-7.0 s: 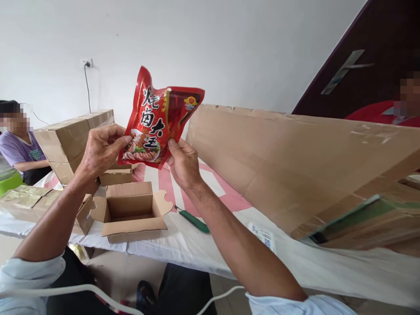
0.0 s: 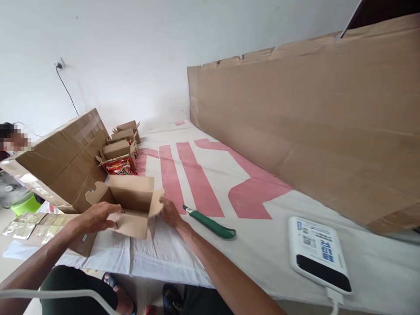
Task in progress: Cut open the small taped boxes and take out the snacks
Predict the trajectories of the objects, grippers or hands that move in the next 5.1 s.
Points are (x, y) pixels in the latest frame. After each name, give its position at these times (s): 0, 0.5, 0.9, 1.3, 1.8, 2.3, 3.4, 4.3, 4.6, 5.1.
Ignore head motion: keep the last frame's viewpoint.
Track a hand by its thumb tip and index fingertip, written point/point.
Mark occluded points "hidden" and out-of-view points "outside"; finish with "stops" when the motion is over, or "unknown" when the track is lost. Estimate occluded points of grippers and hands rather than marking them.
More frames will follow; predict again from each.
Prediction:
small open cardboard box: (128, 208) (116, 175) (116, 174) (114, 176) (112, 183) stops
green utility knife: (210, 223) (210, 223) (210, 223) (210, 223) (201, 222) (203, 224) (183, 225) (159, 235) stops
small cardboard box with yellowish tape: (72, 234) (72, 234) (72, 234) (72, 234) (72, 234) (81, 236) (127, 239) (134, 242) stops
left hand: (114, 226)/(122, 215) (110, 188)/(113, 184) (110, 185)/(115, 177) (94, 189)/(100, 179) (67, 235)/(66, 217) (75, 236)/(73, 232) (88, 249)/(95, 237) (97, 248)/(104, 235) (101, 245)/(103, 239) (101, 253)/(103, 247)
right hand: (158, 203)/(153, 208) (156, 203)/(150, 203) (156, 204)/(150, 203) (156, 207)/(150, 206) (202, 224)/(202, 216) (208, 228)/(208, 223) (182, 229)/(184, 222) (159, 240)/(161, 233) (160, 241)/(163, 234) (162, 245)/(163, 234)

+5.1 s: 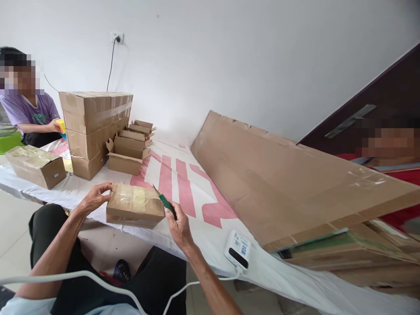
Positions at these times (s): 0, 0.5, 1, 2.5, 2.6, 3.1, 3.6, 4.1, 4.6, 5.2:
green utility knife: (166, 203) (168, 200) (141, 198) (130, 185) (132, 185) (143, 187) (188, 184) (179, 212) (185, 217) (198, 226)
left hand: (117, 197)/(116, 195) (115, 201)/(118, 195) (114, 202)/(117, 196) (118, 195)/(120, 190) (119, 196)/(121, 191) (121, 195)/(123, 191) (122, 194)/(124, 184) (122, 209)/(124, 177) (121, 207)/(124, 179) (119, 188)/(122, 172)
right hand: (166, 208)/(164, 204) (172, 205)/(167, 205) (145, 200)/(138, 199) (134, 183)/(138, 188) (136, 183)/(141, 189) (149, 185)/(153, 193) (190, 182)/(188, 188) (180, 218)/(178, 215) (157, 197)/(164, 183) (167, 197)/(167, 185)

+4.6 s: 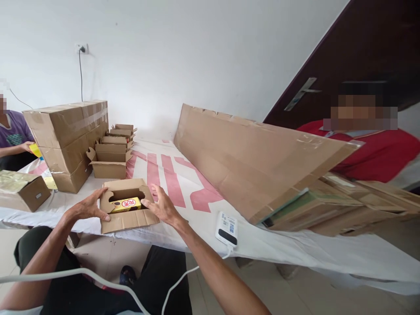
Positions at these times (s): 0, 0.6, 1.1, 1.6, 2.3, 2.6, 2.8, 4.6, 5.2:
green utility knife: (171, 212) (180, 217) stops
yellow snack box: (126, 205) (126, 205) (126, 205) (126, 205) (126, 205) (116, 204) (116, 205) (117, 171) (120, 178)
left hand: (109, 217)/(110, 188) (104, 198)/(105, 182) (108, 212)/(103, 200) (112, 217)/(104, 194) (106, 213)/(103, 198) (110, 220)/(105, 201) (110, 221)/(105, 200) unknown
right hand: (143, 200)/(148, 185) (153, 198)/(152, 186) (155, 202)/(154, 197) (151, 200)/(146, 203) (142, 198)/(138, 197) (133, 208)/(134, 202) (133, 210)/(134, 202) (126, 183)/(127, 175) (133, 172)/(134, 168)

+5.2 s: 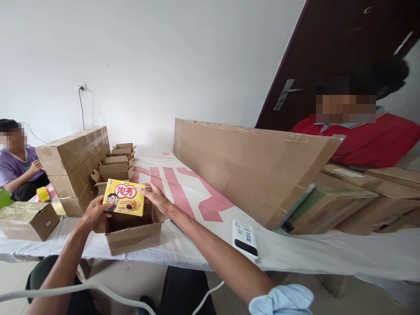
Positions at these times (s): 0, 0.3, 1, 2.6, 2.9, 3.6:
yellow snack box: (125, 198) (124, 190) (125, 189) (124, 188) (124, 187) (111, 174)
left hand: (117, 202)/(114, 201) (119, 197)/(117, 196) (122, 197)/(116, 199) (121, 196)/(116, 197) (120, 195)/(117, 195) (105, 184)/(102, 177)
right hand: (137, 190)/(139, 186) (135, 196)/(135, 186) (133, 192)/(133, 188) (132, 190)/(131, 189) (134, 190)/(131, 186) (140, 187)/(140, 171)

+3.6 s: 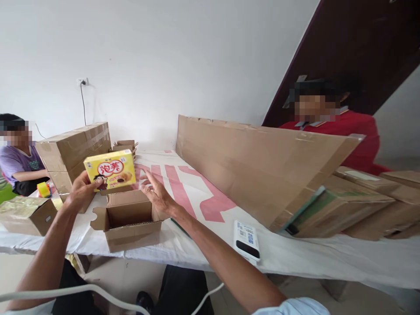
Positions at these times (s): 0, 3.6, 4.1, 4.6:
small cardboard box with yellowish tape: (132, 224) (134, 222) (135, 234) (127, 208)
yellow snack box: (110, 171) (125, 183) stops
left hand: (104, 180)/(101, 174) (127, 218)/(125, 214) (133, 270)/(132, 246) (118, 230)/(120, 220)
right hand: (140, 185)/(140, 168) (161, 221)/(156, 221) unknown

